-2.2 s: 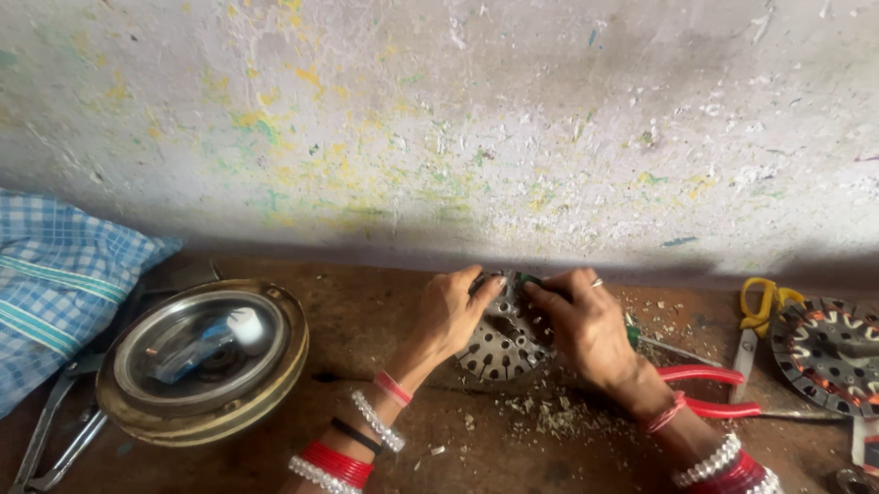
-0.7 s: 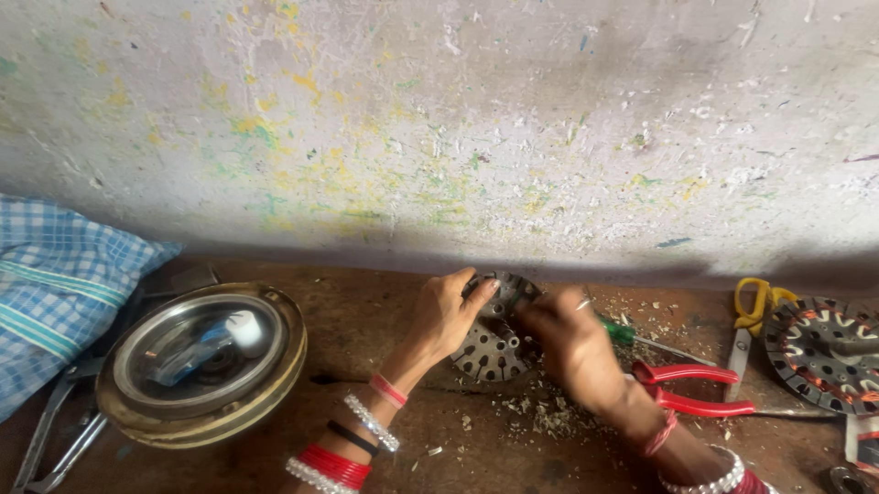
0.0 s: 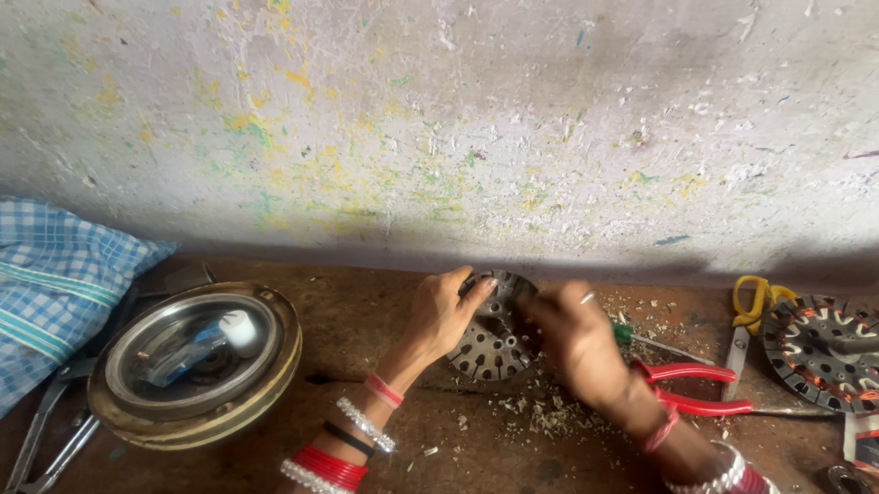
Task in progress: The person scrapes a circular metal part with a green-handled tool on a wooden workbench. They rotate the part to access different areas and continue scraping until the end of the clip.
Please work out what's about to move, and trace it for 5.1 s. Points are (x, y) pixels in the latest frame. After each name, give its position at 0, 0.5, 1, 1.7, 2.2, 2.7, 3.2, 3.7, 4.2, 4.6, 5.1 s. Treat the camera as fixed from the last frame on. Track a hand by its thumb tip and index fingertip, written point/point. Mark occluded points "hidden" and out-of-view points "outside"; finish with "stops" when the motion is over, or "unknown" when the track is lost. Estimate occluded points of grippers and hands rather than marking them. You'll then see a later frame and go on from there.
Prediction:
small green abrasive scraping piece: (522, 296) (499, 298) (496, 298) (495, 300) (504, 299) (513, 300) (570, 272) (515, 296) (531, 286) (539, 283) (525, 275)
left hand: (491, 284)/(474, 277) (490, 283)/(471, 272) (487, 283)/(472, 283) (487, 282)/(468, 272) (487, 283)/(473, 297) (488, 282)/(468, 269) (487, 335)/(486, 271) (480, 276)/(476, 294) (488, 278)/(467, 272) (486, 280)/(469, 282) (483, 281)/(468, 286)
right hand: (540, 310)/(524, 302) (520, 312)/(501, 297) (513, 325)/(498, 297) (520, 310)/(502, 290) (539, 310)/(511, 295) (552, 314)/(517, 297) (570, 292)/(567, 276) (523, 318)/(518, 302) (548, 307)/(528, 297) (551, 298)/(540, 282) (542, 302)/(527, 281)

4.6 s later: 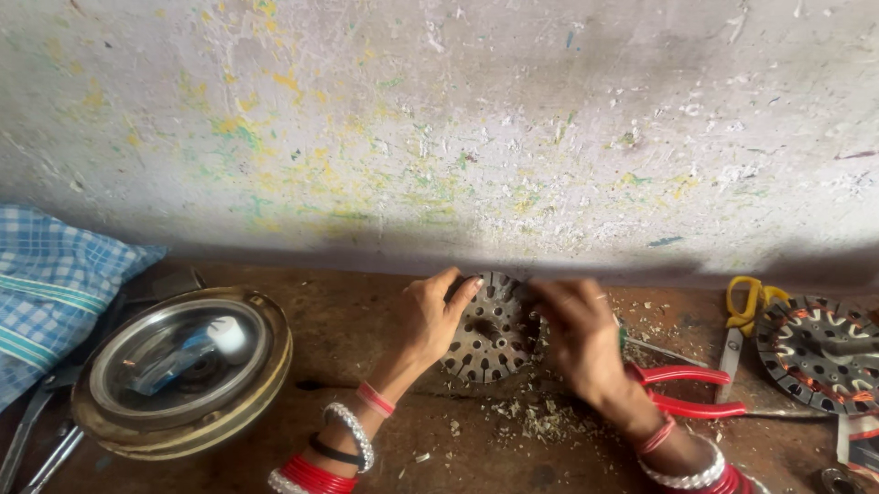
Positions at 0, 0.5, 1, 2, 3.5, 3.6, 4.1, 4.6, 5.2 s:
small green abrasive scraping piece: (532, 284) (517, 276) (518, 277) (520, 273) (517, 288) (516, 300) (515, 306) stops
right hand: (544, 300)/(532, 283) (535, 303)/(519, 282) (532, 299)/(515, 281) (558, 289)/(537, 286) (548, 315)/(517, 293) (541, 318)/(516, 298) (530, 332)/(513, 320) (539, 313)/(516, 302) (536, 312)/(520, 296)

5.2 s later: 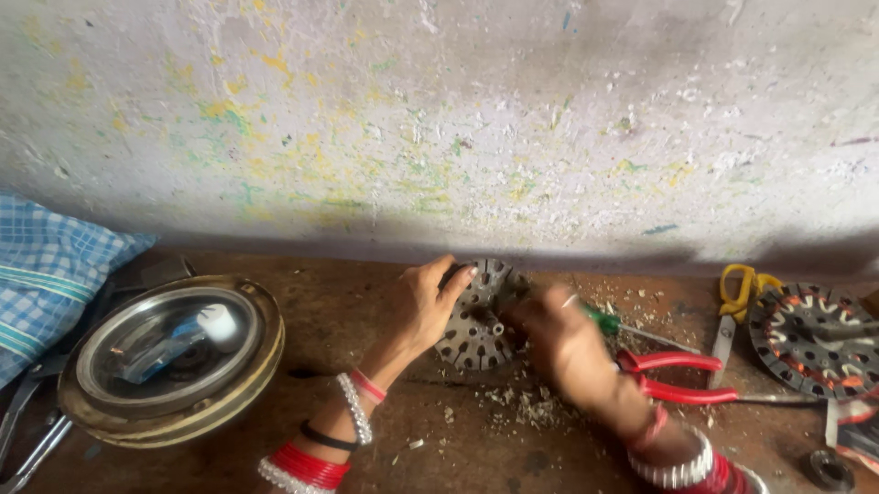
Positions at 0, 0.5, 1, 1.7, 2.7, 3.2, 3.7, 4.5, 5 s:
small green abrasive scraping piece: (507, 298) (554, 263) (498, 302) (502, 292) (506, 290) (514, 273) (508, 279) (508, 282) (506, 287)
left hand: (475, 273)/(461, 289) (462, 320)/(457, 307) (470, 277)/(460, 286) (472, 279)/(453, 278) (475, 275)/(449, 257) (472, 274)/(455, 263) (478, 270)/(453, 250) (470, 279)/(453, 272) (473, 280)/(459, 276)
right hand: (532, 301)/(517, 285) (558, 282)/(554, 268) (518, 319)/(503, 307) (530, 295)/(501, 295) (527, 310)/(507, 286) (522, 306)/(522, 269) (527, 306)/(518, 278) (531, 300)/(511, 284) (526, 302)/(511, 285)

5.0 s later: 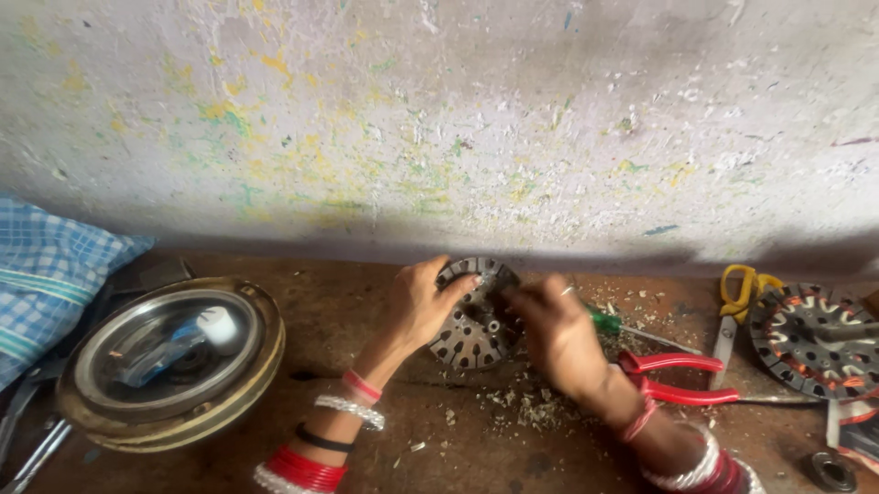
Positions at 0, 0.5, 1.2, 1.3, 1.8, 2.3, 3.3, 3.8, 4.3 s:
small green abrasive scraping piece: (505, 287) (507, 279) (557, 261) (555, 262) (497, 290) (507, 293) (498, 300) stops
left hand: (472, 280)/(458, 276) (471, 279)/(462, 281) (448, 316)/(444, 302) (450, 303)/(443, 265) (478, 277)/(461, 290) (474, 280)/(465, 280) (486, 273)/(457, 240) (476, 286)/(464, 279) (482, 278)/(468, 256)
right hand: (526, 302)/(510, 284) (526, 298)/(506, 285) (562, 276)/(563, 261) (561, 279)/(561, 265) (517, 319)/(502, 294) (537, 301)/(511, 284) (519, 313)/(503, 294) (525, 292)/(501, 282) (536, 289)/(511, 303)

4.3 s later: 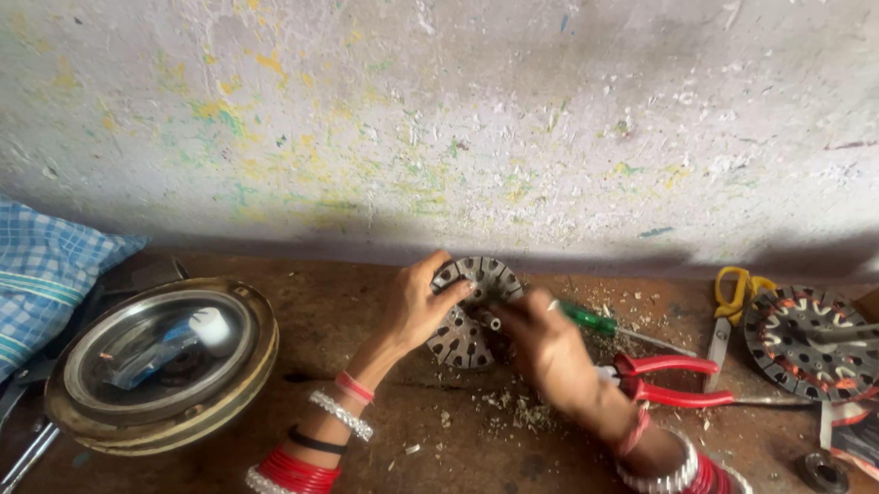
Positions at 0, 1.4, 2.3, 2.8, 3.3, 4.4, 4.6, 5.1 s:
small green abrasive scraping piece: (492, 296) (547, 264) (513, 278) (511, 280) (509, 283) (527, 255) (502, 282) (502, 279)
left hand: (478, 278)/(464, 255) (461, 290)/(449, 296) (463, 268)/(465, 262) (462, 266)/(467, 262) (463, 265)/(464, 259) (461, 267)/(468, 268) (459, 269)/(464, 283) (459, 269)/(466, 277)
right hand: (532, 288)/(507, 302) (555, 283)/(553, 267) (539, 303)/(515, 290) (537, 298)/(513, 287) (520, 300)/(511, 280) (537, 277)/(529, 263) (515, 297)/(511, 290) (524, 303)/(502, 291)

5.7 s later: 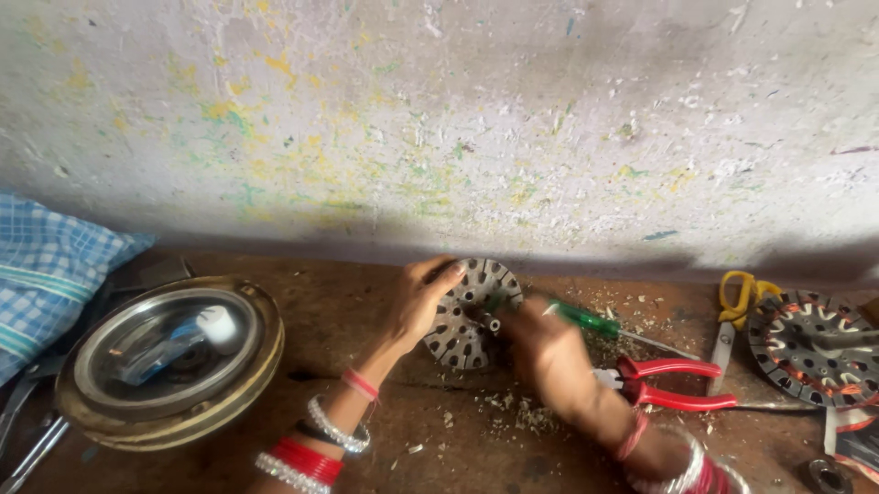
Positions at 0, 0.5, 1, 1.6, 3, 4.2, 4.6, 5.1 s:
small green abrasive scraping piece: (496, 302) (494, 311) (583, 249) (516, 283) (515, 277) (511, 302) (540, 290) (539, 288)
left hand: (461, 269)/(467, 266) (463, 269)/(470, 267) (463, 285)/(445, 292) (455, 294)/(440, 255) (463, 278)/(458, 283) stops
right hand: (543, 318)/(500, 293) (536, 316)/(497, 284) (589, 267)/(593, 264) (532, 306)/(521, 290) (532, 300)/(524, 292) (501, 295)/(514, 289) (506, 276)/(518, 283) (508, 296)/(528, 301)

